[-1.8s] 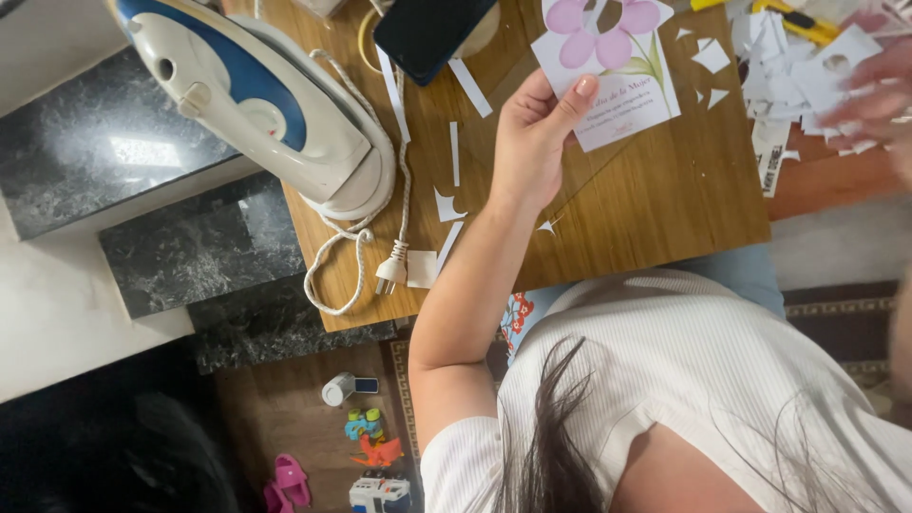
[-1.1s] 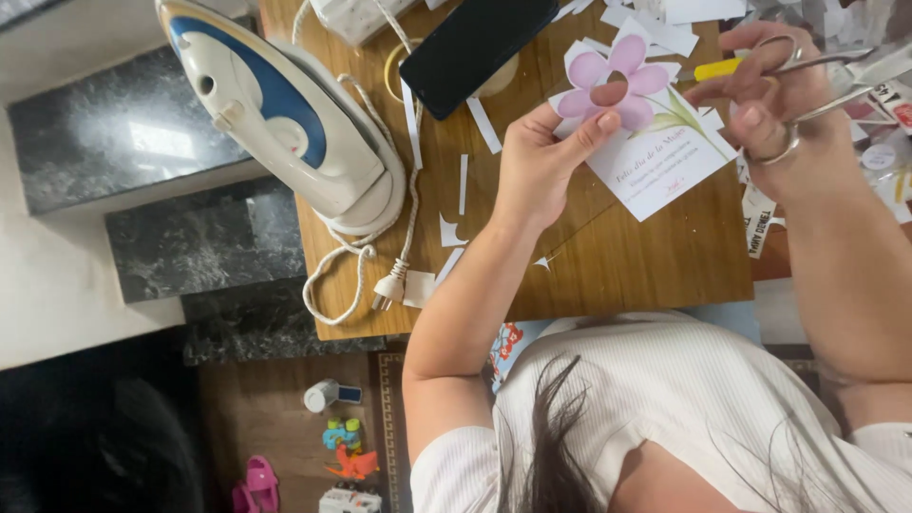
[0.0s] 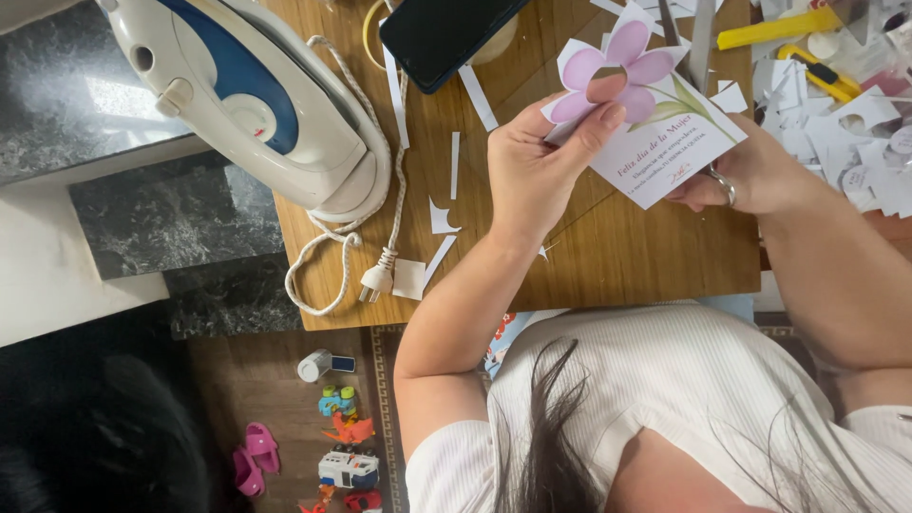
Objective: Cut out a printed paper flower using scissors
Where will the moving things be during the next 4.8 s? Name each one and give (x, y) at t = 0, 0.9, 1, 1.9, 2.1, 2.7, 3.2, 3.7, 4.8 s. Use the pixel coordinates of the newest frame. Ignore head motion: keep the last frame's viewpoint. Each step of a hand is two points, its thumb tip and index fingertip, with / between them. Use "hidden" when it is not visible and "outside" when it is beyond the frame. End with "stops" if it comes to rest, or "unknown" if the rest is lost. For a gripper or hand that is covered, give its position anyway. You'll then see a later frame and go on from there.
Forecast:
paper card with printed pink flower: (644, 111) (640, 116) (639, 117) (629, 115) (626, 116) (624, 118) (618, 121) (616, 125) (618, 131)
metal scissors: (694, 68) (688, 79) (688, 80) (695, 97) (697, 103) (703, 111) (706, 116) (711, 122) (718, 135)
left hand: (614, 117)/(615, 90) (613, 120)/(615, 92) (613, 120)/(614, 92) (611, 115)/(608, 103) (609, 114)/(605, 96) (608, 114)/(596, 78) (608, 115)/(588, 69) (612, 117)/(592, 63) (613, 122)/(595, 58)
right hand: (680, 195)/(666, 172) (682, 193)/(678, 184) (677, 191)/(678, 184) (690, 192)/(685, 188) (684, 193)/(702, 193) (691, 189)/(713, 191) (698, 191)/(717, 194) (715, 195)/(719, 197) (729, 203)/(750, 203)

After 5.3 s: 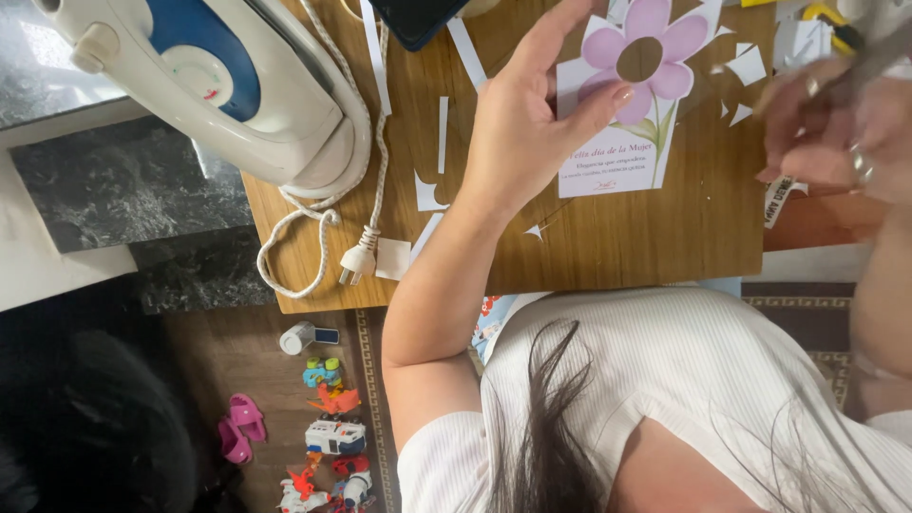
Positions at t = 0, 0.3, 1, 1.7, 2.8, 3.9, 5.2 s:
paper card with printed pink flower: (627, 100) (635, 114) (589, 55) (607, 74) (623, 84) (607, 79) (621, 84)
metal scissors: (858, 78) (777, 46) (801, 38) (750, 122) (748, 113) (765, 94) (783, 89)
left hand: (622, 90)/outside (631, 103)/(613, 15) (590, 96)/(633, 31) (565, 85)/(547, 92) (576, 101)/(602, 74) (566, 83)/(556, 91) (578, 104)/(580, 93)
right hand: (778, 154)/(764, 120) (707, 67)/(712, 66) (724, 12)/(738, 26) (770, 207)/(795, 195) (767, 184)/(795, 178) (776, 177)/(819, 174) (807, 157)/(861, 130)

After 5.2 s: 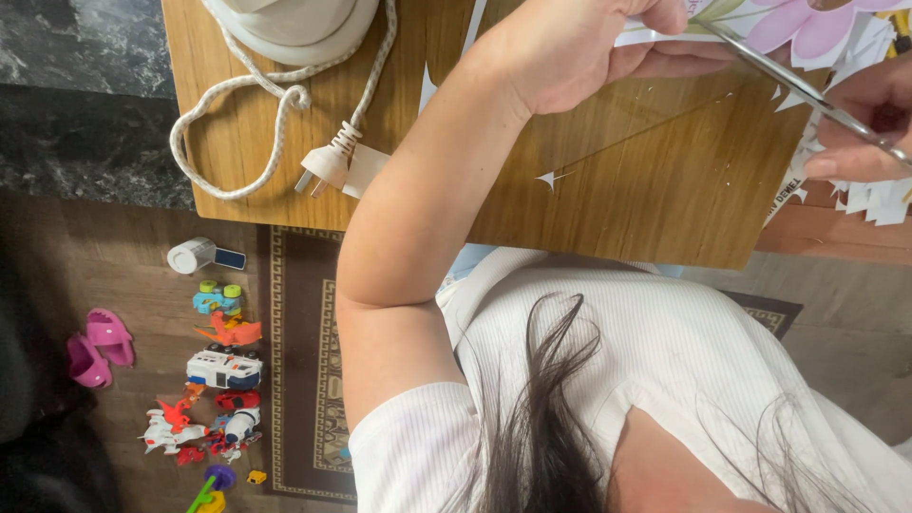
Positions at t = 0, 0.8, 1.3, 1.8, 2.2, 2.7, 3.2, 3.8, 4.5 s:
paper card with printed pink flower: (741, 19) (743, 14) (749, 14) (750, 14) (748, 12) (730, 12) (741, 4) (744, 0) outside
metal scissors: (812, 97) (815, 94) (805, 97) (796, 99) (790, 99) (782, 93) (781, 88) (783, 82) hidden
left hand: (673, 32)/(686, 17) (669, 33)/(693, 22) (666, 34)/(651, 30) (674, 39)/(651, 24) (676, 40)/(649, 16) (674, 36)/(650, 21) (674, 32)/(643, 21) (678, 28)/(642, 24) (671, 11)/outside
right hand: (811, 171)/(863, 157) (813, 168)/(862, 161) (799, 176)/(835, 174) (786, 178)/(808, 184) (781, 177)/(812, 186) (768, 181)/(787, 185) (749, 180)/(777, 188) (741, 177)/(753, 181) outside/(883, 51)

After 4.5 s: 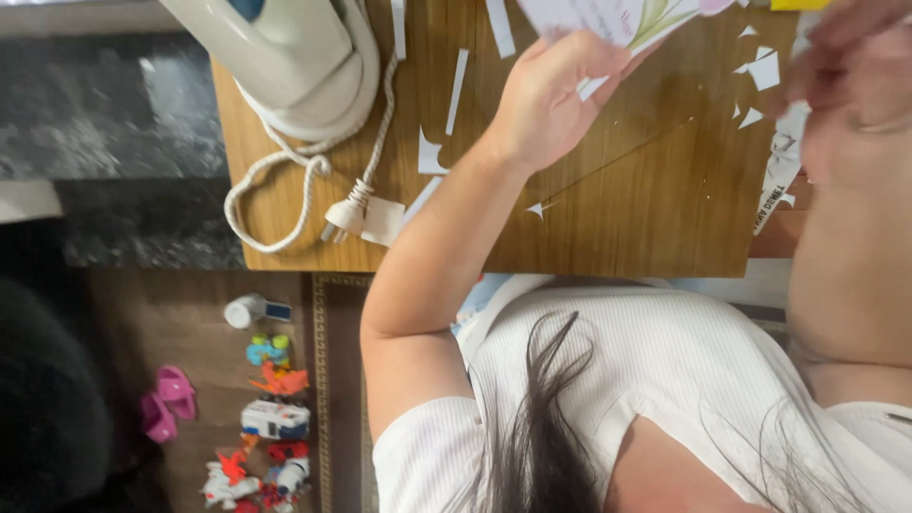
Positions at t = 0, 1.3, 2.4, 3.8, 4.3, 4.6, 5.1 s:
paper card with printed pink flower: (634, 20) (650, 24) hidden hidden (636, 25) (653, 2) (720, 4)
metal scissors: hidden (719, 122) (718, 127) (705, 126) (763, 172) (879, 103) outside
left hand: (611, 57)/(627, 43) (618, 9)/(640, 4) unknown
right hand: (862, 36)/(821, 61) (688, 209)/(712, 208) (687, 193)/(712, 199) (679, 188)/(700, 202) (721, 187)/(736, 159) (824, 112)/(787, 145) outside/(823, 9)

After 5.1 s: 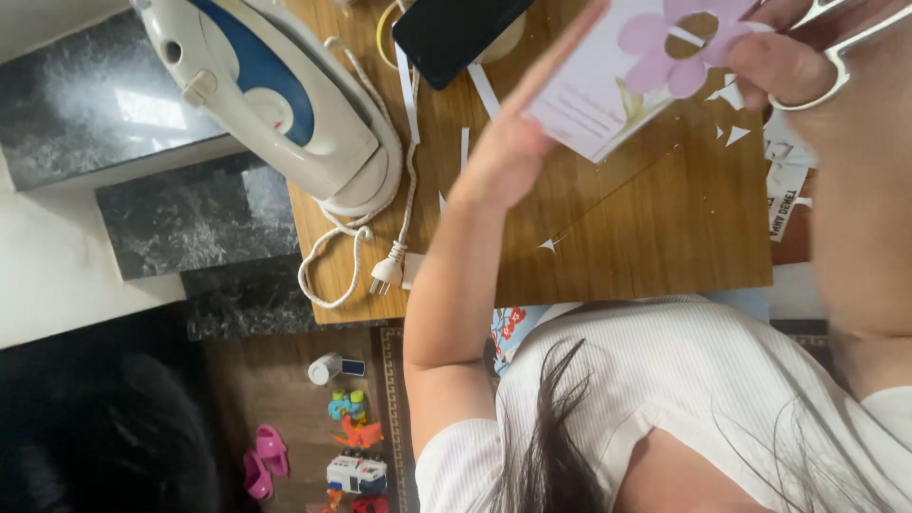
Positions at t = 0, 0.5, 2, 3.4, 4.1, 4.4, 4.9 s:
paper card with printed pink flower: (634, 68) (620, 147) (631, 149) (635, 159) (627, 166) (625, 168) (615, 173)
metal scissors: (841, 31) (767, 50) (687, 76) (703, 86) (696, 118) (701, 127) (698, 132)
left hand: (551, 145)/(585, 62) (633, 123)/(589, 137) (613, 103)/(592, 111) (620, 119)/(602, 118) (619, 119)/(600, 124) (622, 120)/(600, 133) (624, 125)/(602, 132)
right hand: (717, 43)/(732, 50) (676, 65)/(710, 85) (695, 175)/(705, 180) (730, 178)/(762, 173) (691, 203)/(694, 192) (708, 206)/(708, 194) (687, 181)/(705, 201)

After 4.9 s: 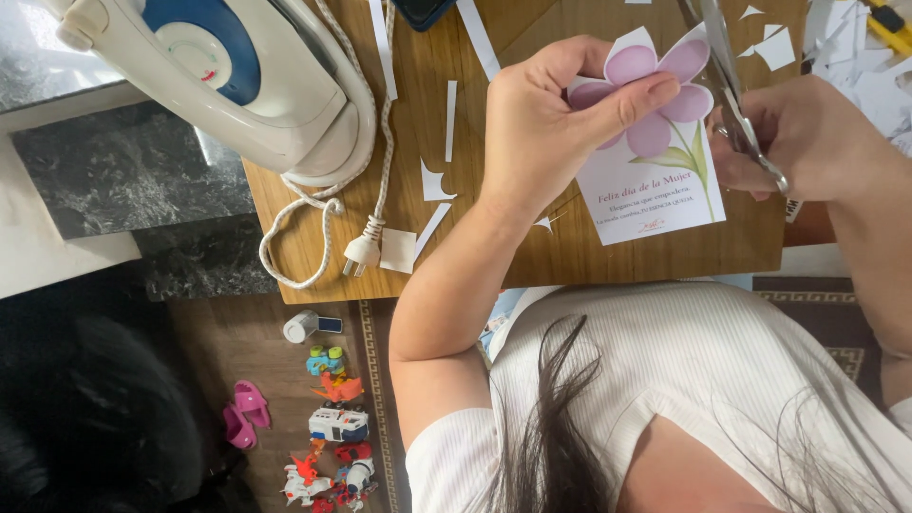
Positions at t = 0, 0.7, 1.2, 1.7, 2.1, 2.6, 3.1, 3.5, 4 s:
paper card with printed pink flower: (647, 145) (630, 153) (625, 158) (616, 166) (622, 158) (658, 10) (578, 10) (566, 25) (598, 20)
metal scissors: (730, 88) (732, 103) (737, 112) (740, 125) (744, 119) (790, 55) (709, 60) (719, 79) (742, 70)
left hand: (669, 85)/(635, 91) (663, 102)/(631, 102) (661, 106)/(615, 121) (656, 117)/(624, 119) (656, 100)/(653, 91) (690, 219)/(698, 155) (547, 62)/(606, 4) (558, 80)/outside (580, 83)/(623, 16)
right hand: (708, 147)/(726, 171) (737, 181)/(759, 179) (739, 182)/(772, 186) (752, 183)/(782, 192) (742, 186)/(769, 193) (683, 156)/(697, 176) (629, 161)/(645, 164) (650, 187)/(649, 182) (665, 173)/(668, 173)

